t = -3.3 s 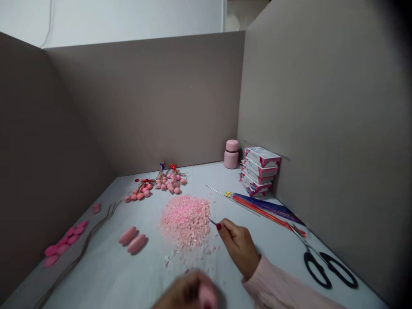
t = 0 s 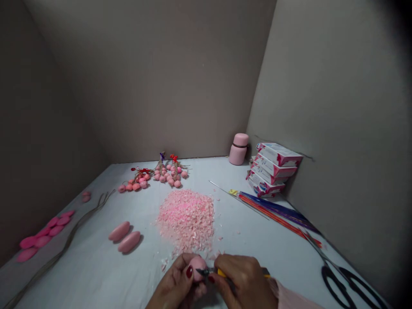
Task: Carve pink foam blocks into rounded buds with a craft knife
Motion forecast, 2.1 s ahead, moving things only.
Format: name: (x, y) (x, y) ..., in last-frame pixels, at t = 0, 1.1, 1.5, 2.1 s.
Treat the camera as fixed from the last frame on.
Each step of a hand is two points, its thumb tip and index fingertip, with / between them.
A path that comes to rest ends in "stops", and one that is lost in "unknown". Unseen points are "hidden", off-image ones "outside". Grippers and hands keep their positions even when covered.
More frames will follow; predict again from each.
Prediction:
yellow craft knife: (233, 273) (238, 257) (233, 274) (233, 273)
left hand: (194, 268)/(201, 269) (198, 272)/(203, 267) (198, 266)/(203, 263) (197, 266)/(201, 258)
right hand: (212, 271)/(217, 283) (217, 253)/(222, 268) (210, 274)/(216, 283) (212, 268)/(219, 283)

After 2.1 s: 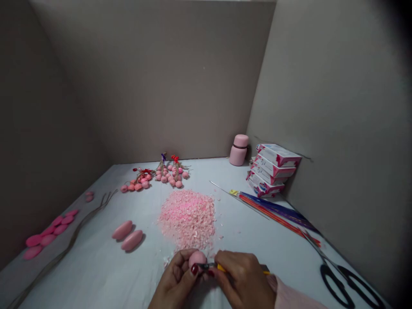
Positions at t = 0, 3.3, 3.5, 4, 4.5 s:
rounded pink foam bud: (198, 261) (282, 303) (234, 233) (178, 250) (156, 236)
yellow craft knife: (233, 270) (267, 215) (269, 215) (242, 244) hidden
left hand: (198, 262)/(202, 256) (294, 303)/(280, 291) (242, 232)/(245, 238) (182, 246)/(184, 244) (157, 232)/(168, 238)
right hand: (213, 265)/(220, 279) (261, 209)/(257, 211) (260, 209)/(257, 212) (237, 220)/(234, 220) outside

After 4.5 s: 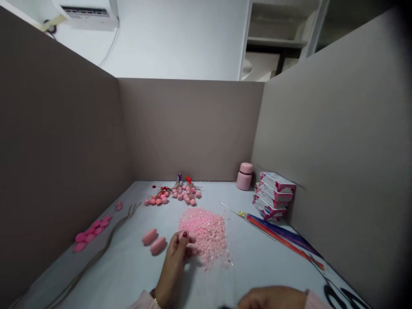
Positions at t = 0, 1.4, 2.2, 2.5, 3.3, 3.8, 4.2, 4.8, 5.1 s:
rounded pink foam bud: (183, 237) (190, 245) (187, 241) (188, 241) (197, 249) (198, 253) stops
left hand: (184, 233)/(191, 241) (196, 241)/(196, 246) (194, 236)/(193, 241) (194, 236)/(193, 240) (197, 243)/(202, 247) (203, 256)/(200, 244) (206, 256)/(203, 247) (204, 253)/(204, 246) (204, 253)/(204, 253)
right hand: outside (218, 249)/(215, 259) (220, 252)/(219, 258) (220, 252)/(219, 257) (224, 248)/(223, 255) (224, 247)/(221, 258) (225, 238)/(220, 260) (217, 253)/(220, 266) (215, 260)/(222, 274)

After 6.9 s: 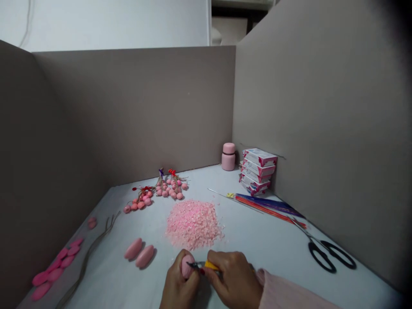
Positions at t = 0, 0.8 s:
rounded pink foam bud: (187, 266) (186, 255)
yellow craft knife: (220, 270) (232, 238)
left hand: (199, 264)/(189, 274) (187, 249)/(195, 256)
right hand: (203, 269)/(212, 278) (221, 229)/(224, 236)

